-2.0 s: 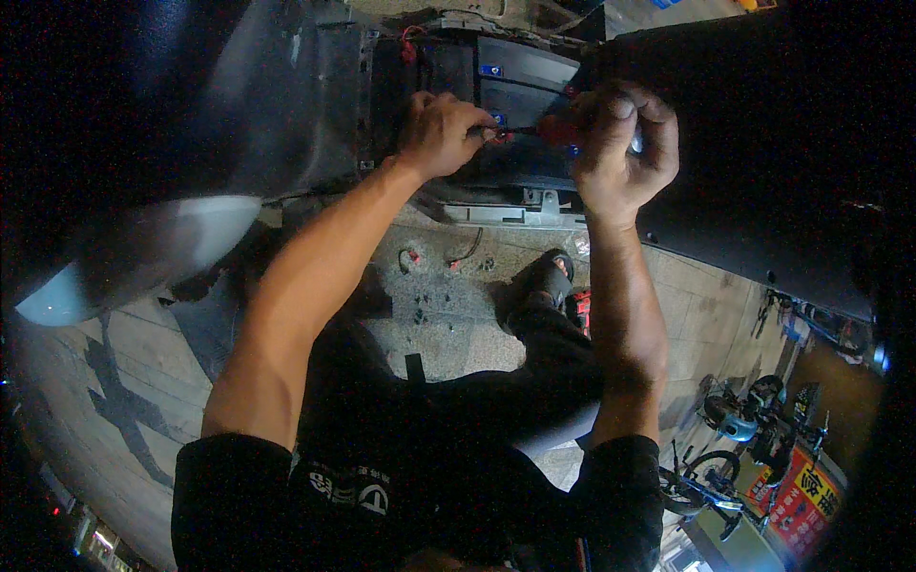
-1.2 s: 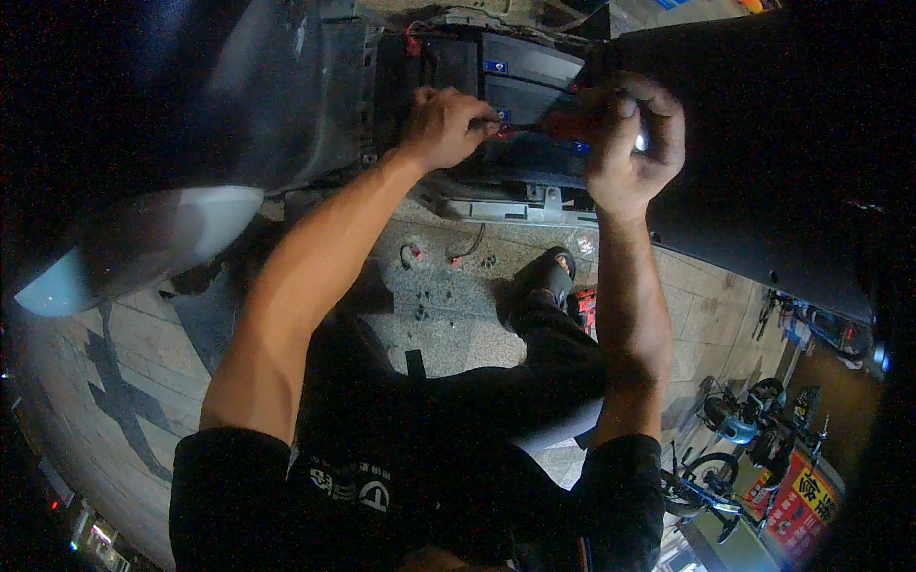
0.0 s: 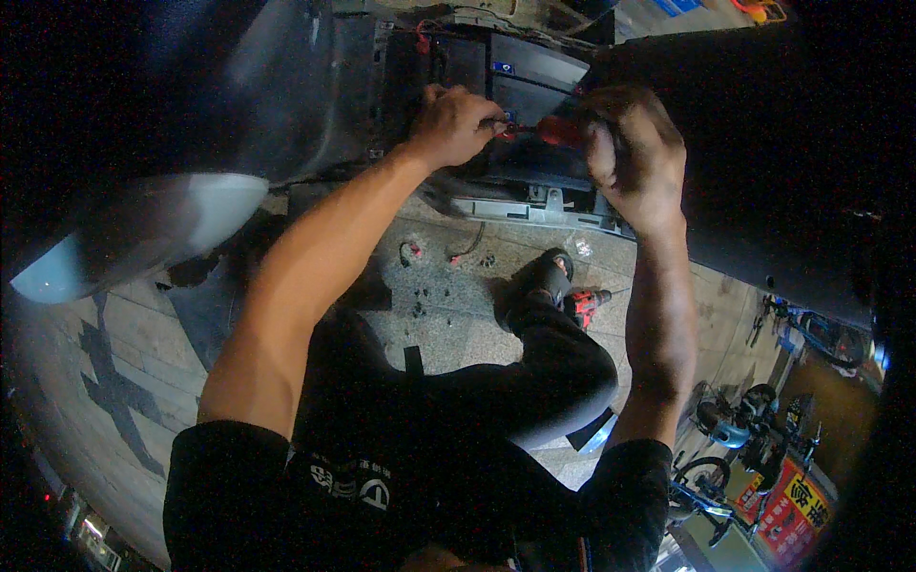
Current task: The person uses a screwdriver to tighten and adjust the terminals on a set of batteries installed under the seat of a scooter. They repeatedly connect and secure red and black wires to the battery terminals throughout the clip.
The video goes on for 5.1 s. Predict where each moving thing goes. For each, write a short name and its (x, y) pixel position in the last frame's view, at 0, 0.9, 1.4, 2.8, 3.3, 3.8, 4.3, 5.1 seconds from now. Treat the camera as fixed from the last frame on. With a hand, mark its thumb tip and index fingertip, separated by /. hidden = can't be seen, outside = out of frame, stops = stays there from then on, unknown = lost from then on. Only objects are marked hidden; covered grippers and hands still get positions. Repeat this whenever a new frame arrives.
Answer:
red-handled screwdriver: (564, 132) (569, 109) (557, 103) (565, 116) (567, 106) stops
left hand: (498, 129)/(499, 119) (486, 133)/(494, 126) (485, 151)/(497, 125) (484, 152)/(501, 130) (492, 169)/(496, 151) (494, 184)/(512, 134) (500, 181)/(524, 133) (499, 181)/(525, 135)
right hand: (583, 125)/(592, 110) (596, 110)/(608, 64) (584, 91)/(588, 61) (589, 90)/(596, 70) (594, 93)/(605, 68) (593, 93)/(601, 78) (594, 93)/(599, 66) (597, 95)/(606, 67)

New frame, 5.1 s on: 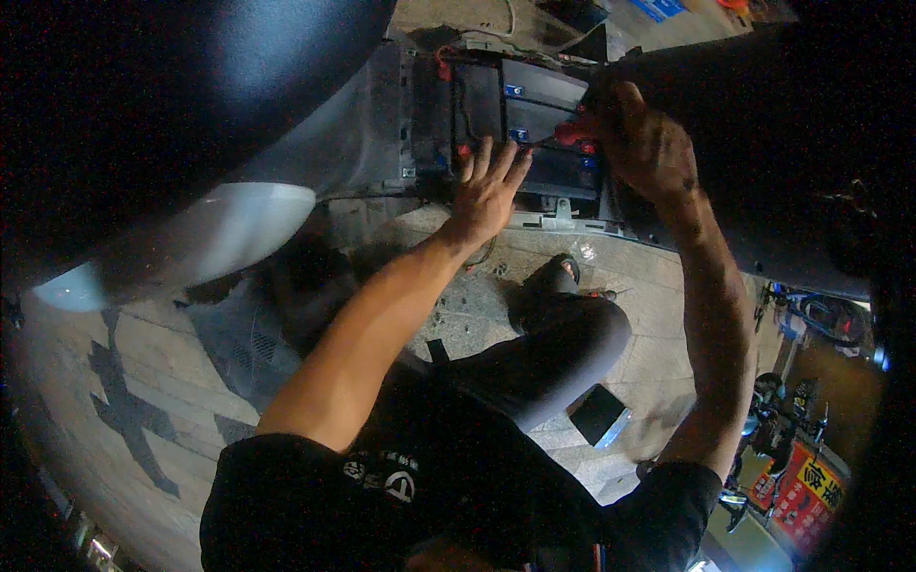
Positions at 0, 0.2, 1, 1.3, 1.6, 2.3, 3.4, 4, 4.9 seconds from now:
red-handled screwdriver: (571, 132) (577, 134) (582, 138) (571, 140) (578, 146) (574, 135) (569, 127) (568, 129) (588, 214)
left hand: (512, 197)/(534, 155) (510, 195)/(534, 153) (503, 185)/(517, 143) (504, 191)/(516, 145) (505, 196)/(520, 146) (508, 161)/(511, 151) (508, 168)/(513, 152) (510, 163)/(509, 151) (511, 158)/(510, 148)
right hand: (598, 122)/(604, 96) (603, 123)/(613, 97) (614, 127)/(615, 103) (603, 141)/(611, 111) (609, 143)/(611, 120) (629, 95)/(606, 84) (631, 89)/(593, 86) (631, 93)/(600, 92) (528, 161)/(535, 154)

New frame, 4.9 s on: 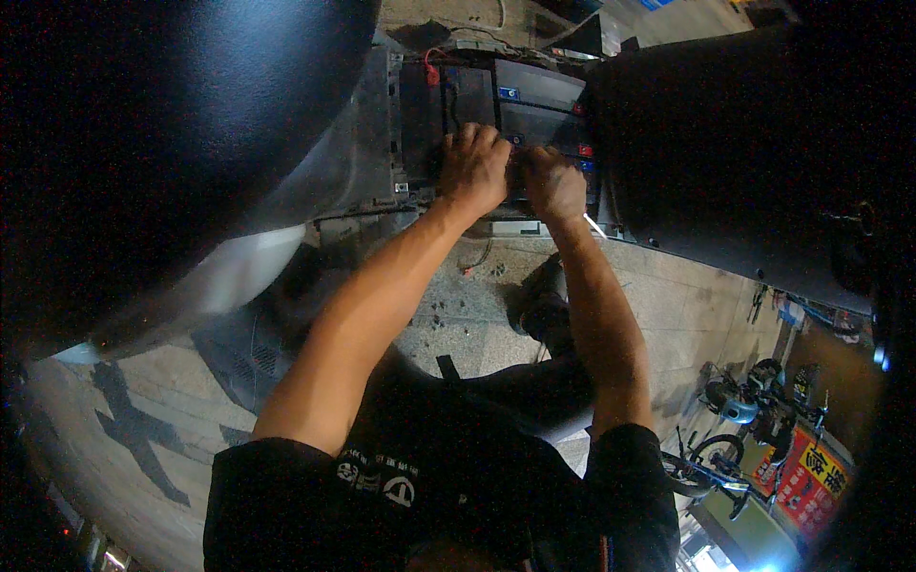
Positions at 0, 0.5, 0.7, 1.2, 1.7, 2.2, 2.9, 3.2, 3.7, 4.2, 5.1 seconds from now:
red-handled screwdriver: (584, 216) (589, 212) (592, 238) (597, 300) (535, 289) (530, 290) (532, 291) (533, 291) (535, 292) (525, 290) (592, 282)
short curved jumper wire with red and black caps: (421, 268) (421, 268) (421, 268) (421, 268) hidden hidden (423, 261) (418, 267) (431, 267) (449, 267) (551, 225)
left hand: (504, 161)/(502, 151) (506, 154)/(505, 148) (498, 153)/(498, 142) (458, 126)/(456, 99) (478, 211)/(482, 197) (463, 283)/(455, 272) (417, 264)/(414, 256) (408, 268)/(407, 257) (419, 271)/(415, 260) (435, 268)/(436, 263) (539, 206)/(535, 212)
right hand: (521, 163)/(528, 156) (516, 181)/(519, 153) (520, 175)/(519, 160) (548, 283)/(544, 278) (494, 269)/(495, 263) (494, 264)/(497, 264) (495, 262)/(498, 260) (499, 260)/(502, 257) (492, 264)/(494, 265) (486, 277)/(487, 271) (566, 238)/(564, 225)

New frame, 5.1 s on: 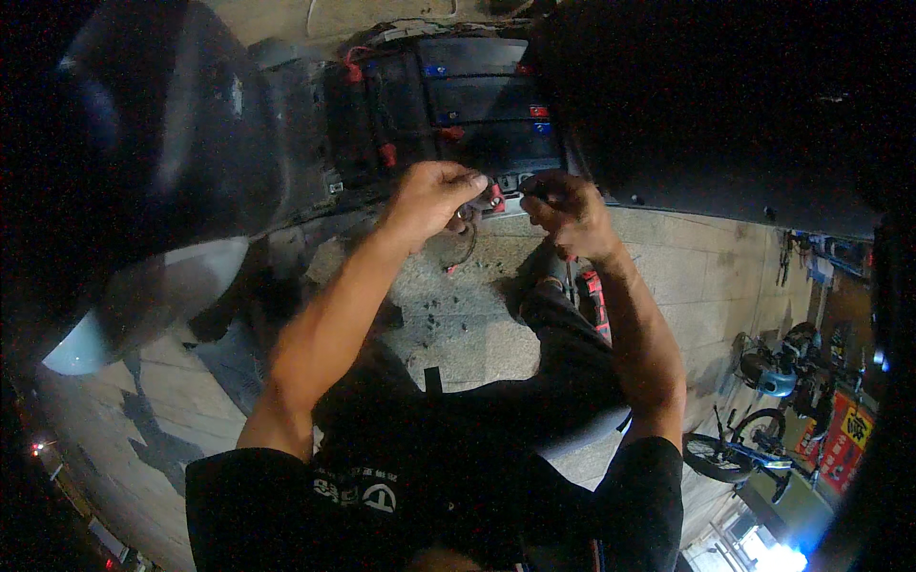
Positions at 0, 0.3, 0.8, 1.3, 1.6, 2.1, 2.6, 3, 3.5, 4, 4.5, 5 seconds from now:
red-handled screwdriver: (568, 257) (566, 258) (562, 259) (559, 260) (566, 258) (559, 255) (553, 252) (546, 239) (547, 241) (562, 237) (544, 190) (549, 194)
short curved jumper wire with red and black caps: (484, 196) (494, 192) (496, 187) (508, 183) (504, 173) (512, 175) (515, 162) (515, 159) (520, 162) (531, 162) (535, 104) (532, 110)
left hand: (484, 180)/(486, 189) (486, 178)/(484, 182) (490, 175)/(489, 180) (491, 173)/(489, 164) (495, 162)/(490, 152) (498, 166)/(500, 161) (501, 166)/(504, 159) (497, 157)/(495, 148) (499, 163)/(502, 163) (523, 165)/(519, 146) (525, 105)/(528, 86) (515, 120)/(535, 100)
right hand: (528, 211)/(526, 199) (515, 207)/(513, 190) (509, 202)/(507, 187) (528, 198)/(528, 188) (539, 190)/(537, 178) (526, 195)/(528, 181) (523, 184)/(527, 175) (528, 179)/(528, 170) (531, 192)/(529, 180) (545, 187)/(543, 177) (546, 138)/(544, 125) (537, 138)/(536, 125)

